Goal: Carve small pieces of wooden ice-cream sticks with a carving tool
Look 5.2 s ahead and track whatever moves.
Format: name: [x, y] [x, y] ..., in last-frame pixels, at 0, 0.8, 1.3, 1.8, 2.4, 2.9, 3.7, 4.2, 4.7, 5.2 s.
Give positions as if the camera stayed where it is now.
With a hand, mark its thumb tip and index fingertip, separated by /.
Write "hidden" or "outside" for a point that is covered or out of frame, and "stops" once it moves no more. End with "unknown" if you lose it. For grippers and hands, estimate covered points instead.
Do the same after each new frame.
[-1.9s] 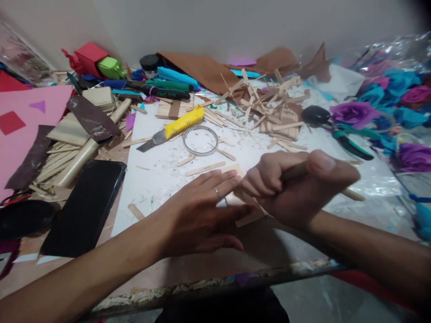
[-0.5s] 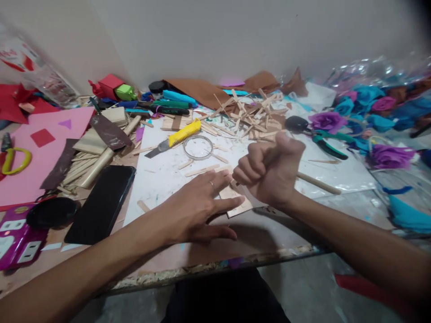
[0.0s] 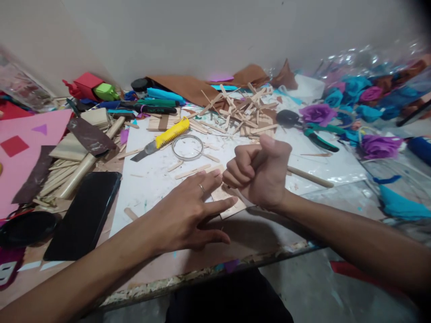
wooden-handled carving tool: [257, 160] [255, 163] [247, 162] [245, 183] [251, 175] [268, 154] [261, 160] [260, 165] [255, 171] [253, 175]
left hand: [228, 240]/[238, 202] [230, 243]/[240, 204] [229, 244]/[239, 206] [230, 248]/[237, 206] [225, 230]/[235, 206] [229, 237]/[233, 207] [219, 214]/[227, 210] [217, 218]/[226, 211] [217, 219]/[231, 208] [219, 209]/[216, 214]
right hand: [283, 112]/[259, 176] [277, 117]/[258, 179] [255, 130]/[251, 180] [250, 161]/[252, 191] [257, 147]/[251, 193] [313, 94]/[278, 173] [282, 121]/[268, 177] [279, 129]/[270, 180] [265, 146]/[266, 183] [257, 159]/[263, 189]

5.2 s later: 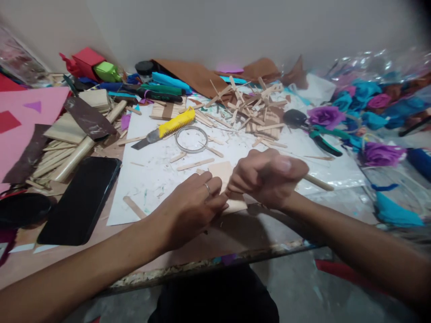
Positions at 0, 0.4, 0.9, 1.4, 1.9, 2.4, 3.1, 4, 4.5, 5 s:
wooden-handled carving tool: [264, 172] [277, 163] [275, 161] [272, 167] [268, 174] [288, 144] [279, 149] [276, 143] [278, 149] [276, 152]
thin ice-cream stick piece: hidden hidden hidden hidden hidden hidden [237, 178] [237, 178] [242, 195] [242, 195]
left hand: [220, 204]/[216, 209] [220, 202]/[222, 210] [227, 195]/[215, 212] [225, 199]/[217, 216] [221, 201]/[218, 216] [221, 201]/[224, 201] [225, 198]/[217, 210] [229, 208]/[232, 195] [232, 231]/[244, 207] [237, 234]/[245, 207]
right hand: [274, 156]/[271, 187] [309, 135]/[276, 177] [313, 124]/[283, 176] [298, 143]/[280, 182] [278, 154]/[271, 184] [330, 93]/[291, 162] [324, 111]/[277, 176] [320, 94]/[269, 155] [330, 99]/[281, 166] [304, 108]/[279, 173]

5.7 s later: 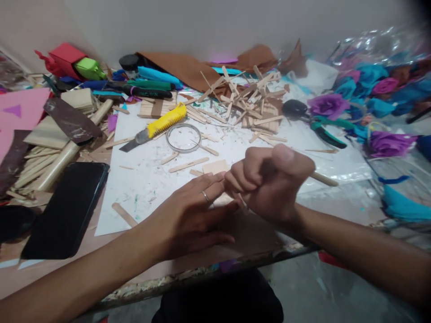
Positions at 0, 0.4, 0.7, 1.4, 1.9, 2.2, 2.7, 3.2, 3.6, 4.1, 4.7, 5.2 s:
wooden-handled carving tool: [267, 168] [272, 167] [308, 172] [271, 167] [268, 178] [276, 161] [308, 161] [275, 162] [262, 163] [294, 161] [280, 159] [276, 157]
right hand: [290, 125]/[269, 184] [318, 102]/[276, 183] unknown

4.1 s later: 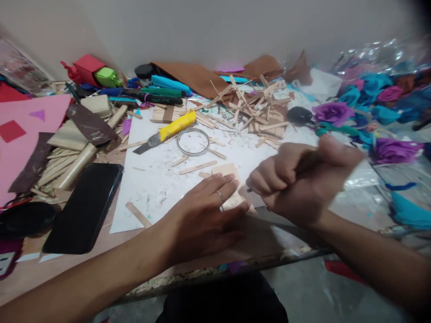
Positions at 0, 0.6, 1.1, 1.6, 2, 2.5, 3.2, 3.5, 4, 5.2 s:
wooden-handled carving tool: [302, 165] [288, 163] [285, 161] [278, 165] [285, 167] [298, 168] [291, 175] [291, 175] [289, 176] [292, 162]
thin ice-cream stick piece: [247, 200] [246, 200] [246, 201] [245, 200] [246, 200] [244, 204] [239, 205] [239, 205] hidden hidden
left hand: [241, 233]/[248, 207] [240, 232]/[247, 207] [243, 232]/[248, 208] [243, 235]/[243, 212] [240, 235]/[248, 206] [236, 233]/[244, 210] [238, 230]/[238, 216] [238, 228]/[238, 214] [238, 234]/[242, 215] [228, 211]/[242, 199]
right hand: [342, 114]/[307, 184] [313, 116]/[288, 182] [321, 108]/[286, 180] [322, 116]/[279, 185] [320, 117]/[290, 184] [317, 143]/[303, 184] [305, 158]/[299, 187] [312, 155]/[300, 188] [304, 162]/[292, 190] [305, 130]/[297, 178]

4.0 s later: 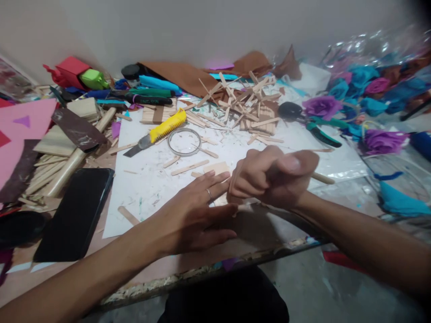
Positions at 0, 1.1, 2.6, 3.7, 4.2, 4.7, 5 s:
wooden-handled carving tool: [272, 174] [275, 160] [273, 164] [274, 157] [274, 157] [276, 168] [282, 148]
left hand: [231, 233]/[235, 213] [221, 211]/[234, 198] [224, 209]/[233, 208] [226, 208]/[227, 211] unknown
right hand: [282, 160]/[277, 187] [283, 128]/[282, 175] [282, 141]/[284, 182] [307, 112]/[280, 174] [301, 118]/[281, 172] [299, 149]/[280, 187] [313, 103]/[285, 165]

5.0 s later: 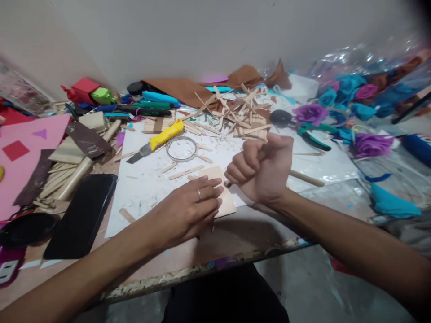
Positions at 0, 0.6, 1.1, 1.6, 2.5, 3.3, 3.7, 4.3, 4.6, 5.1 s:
wooden-handled carving tool: [261, 154] [259, 165] [258, 169] [255, 174] [253, 158] [248, 162] [244, 166] [260, 158] [256, 161] [244, 169]
left hand: [215, 212]/[223, 210] [216, 216]/[224, 210] [211, 218]/[220, 210] [214, 218]/[221, 214] [212, 206]/[213, 201] [213, 207]/[211, 205] [209, 200]/[216, 202] [207, 196]/[212, 197] [205, 197]/[211, 199] [207, 202]/[216, 204]
right hand: [280, 117]/[266, 169] [284, 133]/[265, 180] [283, 142]/[263, 185] [266, 160]/[260, 188] [281, 117]/[255, 176] [276, 122]/[253, 179] [260, 139]/[250, 185] [294, 114]/[261, 179] [287, 118]/[257, 182] [277, 132]/[247, 191]

